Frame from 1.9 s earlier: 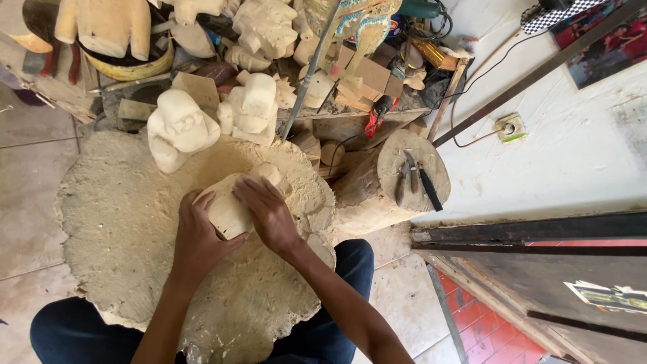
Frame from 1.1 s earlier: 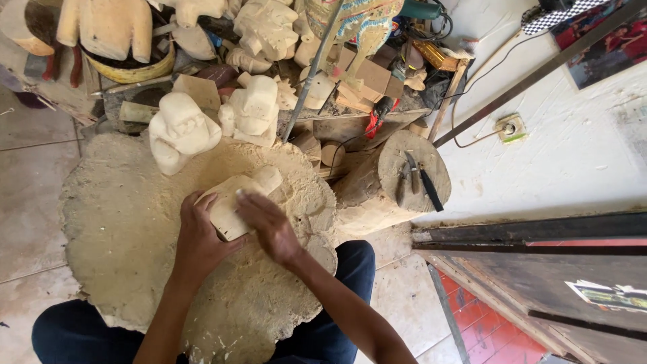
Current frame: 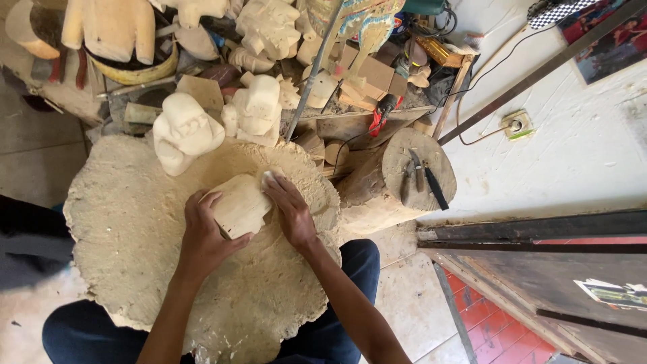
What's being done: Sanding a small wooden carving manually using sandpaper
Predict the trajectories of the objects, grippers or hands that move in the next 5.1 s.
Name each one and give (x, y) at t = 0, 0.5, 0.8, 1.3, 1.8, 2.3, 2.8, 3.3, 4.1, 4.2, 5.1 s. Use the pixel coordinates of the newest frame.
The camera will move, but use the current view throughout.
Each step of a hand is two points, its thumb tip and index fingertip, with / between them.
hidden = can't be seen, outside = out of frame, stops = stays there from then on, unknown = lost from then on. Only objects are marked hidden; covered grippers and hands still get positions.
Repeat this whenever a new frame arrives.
small pale wooden carving: (242, 203) (243, 201) (246, 202) (250, 198) (251, 201) (251, 201) (252, 202) (253, 202) (248, 204) (245, 204) (251, 194)
small folded piece of sandpaper: (268, 179) (281, 175) (280, 177) (274, 174) (279, 172) (270, 174) (271, 171) (279, 169) (281, 182) hidden hidden
left hand: (249, 238)/(218, 192) (251, 237)/(219, 191) (252, 234)/(225, 181) (265, 218)/(241, 173) (262, 219)/(242, 174) (263, 219)/(243, 175) (263, 220)/(244, 175) (262, 218)/(242, 175) (251, 219)/(226, 168) (249, 224)/(218, 175) (257, 225)/(248, 162)
right hand: (272, 196)/(263, 189) (274, 193)/(269, 186) (282, 192)/(277, 182) (274, 187)/(268, 179) (281, 184)/(271, 178) (272, 186)/(263, 180) (274, 182)/(269, 171) (284, 182)/(275, 173) (287, 188)/(279, 180) (272, 190)/(263, 184) (272, 189)/(262, 176)

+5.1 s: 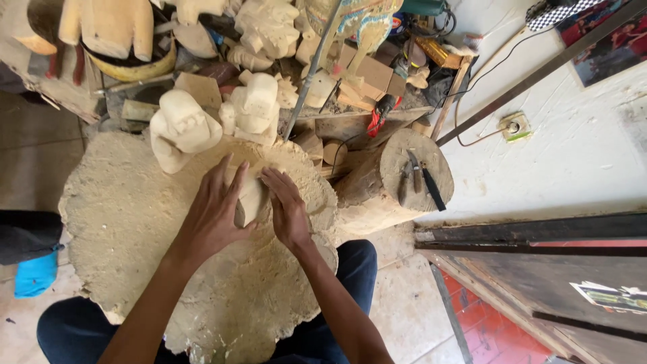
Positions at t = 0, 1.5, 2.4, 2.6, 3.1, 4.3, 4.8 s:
small folded piece of sandpaper: hidden hidden (248, 185) (264, 169) (272, 170) (267, 176) hidden
left hand: (255, 225)/(247, 162) (249, 240)/(266, 156) (259, 215)/(241, 172) (265, 215)/(243, 166) (270, 220)/(248, 172) (265, 221)/(241, 170) (268, 217)/(242, 166)
right hand: (271, 189)/(261, 176) (276, 197)/(263, 185) (257, 208)/(241, 204) (273, 191)/(260, 181) (279, 193)/(264, 182) (274, 194)/(260, 183) (265, 201)/(249, 191)

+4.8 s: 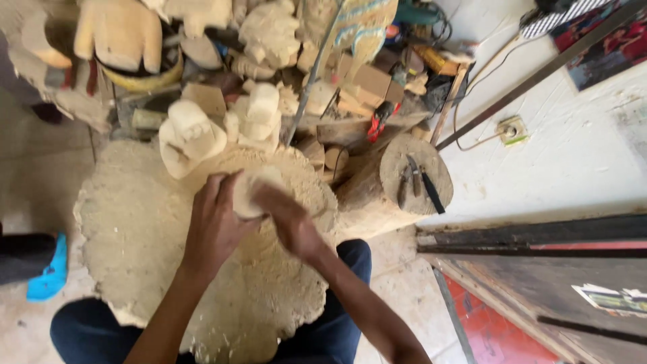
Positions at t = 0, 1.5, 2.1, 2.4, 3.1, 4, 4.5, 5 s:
small pale wooden carving: (254, 193) (246, 184) (240, 191) (251, 193) (248, 197) (246, 199) (243, 200) (242, 194)
small folded piece of sandpaper: hidden (264, 191) (247, 195) (234, 203) (246, 184) (264, 167) (259, 180) (264, 176)
left hand: (266, 221)/(242, 172) (265, 240)/(228, 165) (247, 220)/(225, 166) (250, 225)/(235, 169) (254, 224)/(242, 173) (255, 227)/(236, 166) (253, 228)/(229, 168) (250, 223)/(229, 165)
right hand: (264, 205)/(248, 195) (273, 206)/(261, 194) (259, 210)/(244, 203) (241, 224)/(228, 220) (255, 206)/(241, 200) (267, 187)/(257, 177) (265, 200)/(250, 190) (272, 194)/(258, 184)

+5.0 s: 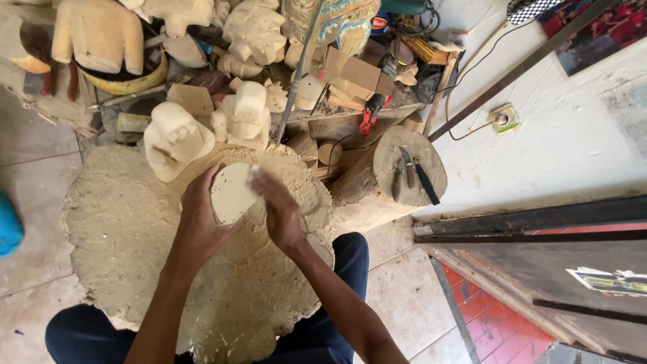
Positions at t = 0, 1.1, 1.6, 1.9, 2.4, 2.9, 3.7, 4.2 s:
small pale wooden carving: (233, 193) (244, 193) (247, 192) (242, 191) (242, 193) (241, 193) (241, 188) (233, 196)
small folded piece of sandpaper: (254, 173) (266, 169) (239, 196) (231, 212) (232, 198) (230, 197) (219, 200) (249, 179)
left hand: (243, 221)/(217, 164) (255, 217)/(236, 168) (250, 224)/(234, 170) (247, 222)/(227, 170) (247, 224)/(228, 173) (244, 226)/(224, 171) (243, 218)/(216, 163) (247, 223)/(223, 165)
right hand: (263, 191)/(249, 181) (275, 185)/(265, 178) (247, 212)/(233, 212) (241, 227)/(226, 226) (241, 211)/(225, 207) (241, 216)/(225, 209) (228, 217)/(213, 215) (260, 195)/(246, 189)

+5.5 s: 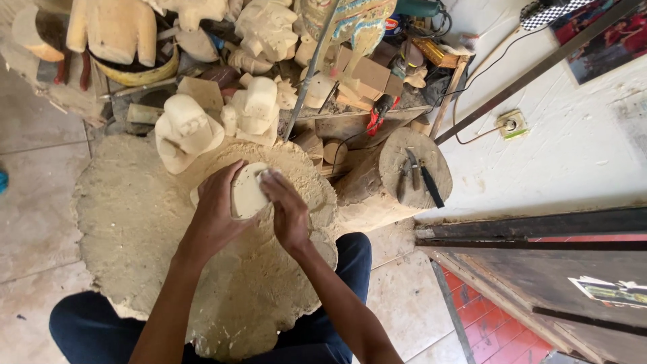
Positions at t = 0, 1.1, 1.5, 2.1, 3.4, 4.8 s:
small folded piece of sandpaper: (264, 177) (261, 170) (243, 196) (263, 174) (285, 170) (259, 189)
left hand: (261, 218)/(243, 161) (260, 219)/(240, 163) (250, 225)/(237, 161) (253, 223)/(236, 166) (248, 217)/(239, 174) (252, 231)/(228, 183)
right hand: (269, 191)/(259, 182) (265, 187)/(254, 182) (252, 219)/(243, 213) (279, 186)/(265, 177) (300, 180)/(292, 172) (250, 207)/(244, 197)

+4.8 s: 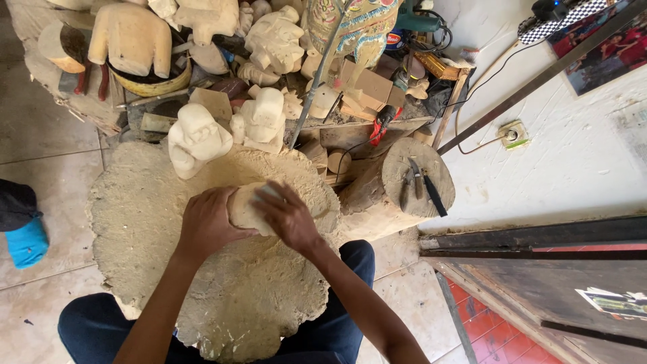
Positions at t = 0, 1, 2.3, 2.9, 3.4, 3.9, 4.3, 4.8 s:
small folded piece of sandpaper: (265, 194) (264, 193) (247, 199) (263, 195) (259, 191) (240, 194) (252, 203) (263, 189)
right hand: (256, 211)/(250, 202) (258, 212)/(250, 200) (243, 223)/(232, 212) (259, 216)/(253, 208) (259, 209)/(247, 201) (246, 212)/(232, 207) (249, 224)/(239, 219) (260, 206)/(251, 198)

